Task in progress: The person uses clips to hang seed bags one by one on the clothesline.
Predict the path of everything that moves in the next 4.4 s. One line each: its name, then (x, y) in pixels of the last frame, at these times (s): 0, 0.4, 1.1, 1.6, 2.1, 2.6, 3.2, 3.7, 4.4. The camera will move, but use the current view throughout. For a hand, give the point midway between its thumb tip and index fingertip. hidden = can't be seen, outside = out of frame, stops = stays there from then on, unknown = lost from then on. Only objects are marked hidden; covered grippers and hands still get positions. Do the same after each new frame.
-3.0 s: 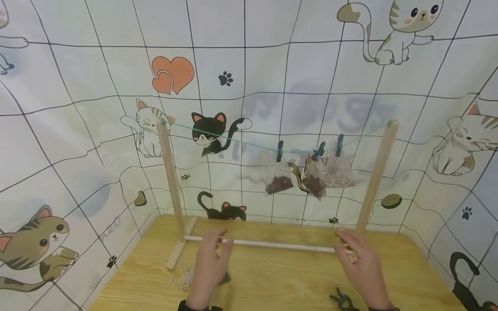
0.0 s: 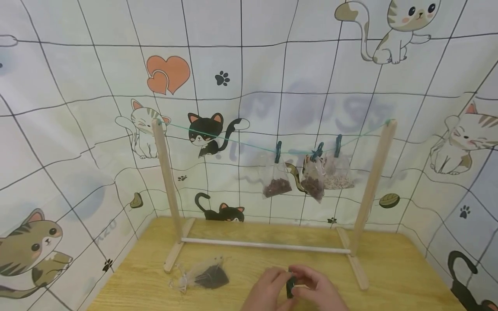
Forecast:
dark green clip: (291, 287) (288, 287) (289, 284) (290, 284) (291, 283) (290, 280) (287, 227) (278, 167) (261, 137)
mesh bag of black seeds: (205, 276) (205, 276) (205, 276) (205, 276) (211, 274) (222, 273) (242, 253) (250, 204) (249, 173)
left hand: (299, 286) (297, 286) (253, 264) (211, 263) (198, 273) (215, 256) (229, 228) (243, 180) (242, 148)
right hand: (295, 276) (295, 275) (294, 278) (296, 280) (297, 279) (295, 272) (292, 225) (284, 165) (268, 128)

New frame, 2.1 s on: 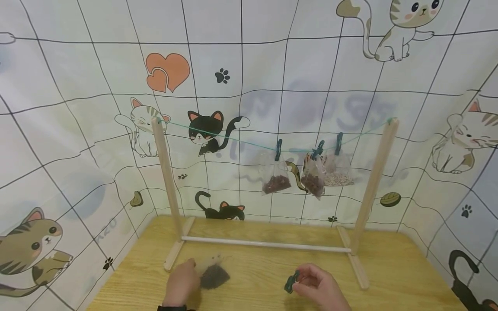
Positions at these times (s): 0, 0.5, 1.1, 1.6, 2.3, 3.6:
dark green clip: (291, 282) (291, 279) (286, 226) (277, 166) (261, 136) (242, 148)
mesh bag of black seeds: (210, 275) (218, 271) (233, 244) (249, 202) (248, 171) (244, 170)
left hand: (198, 272) (216, 255) (229, 227) (243, 179) (242, 147) (240, 145)
right hand: (298, 278) (295, 271) (293, 224) (285, 164) (268, 126) (249, 140)

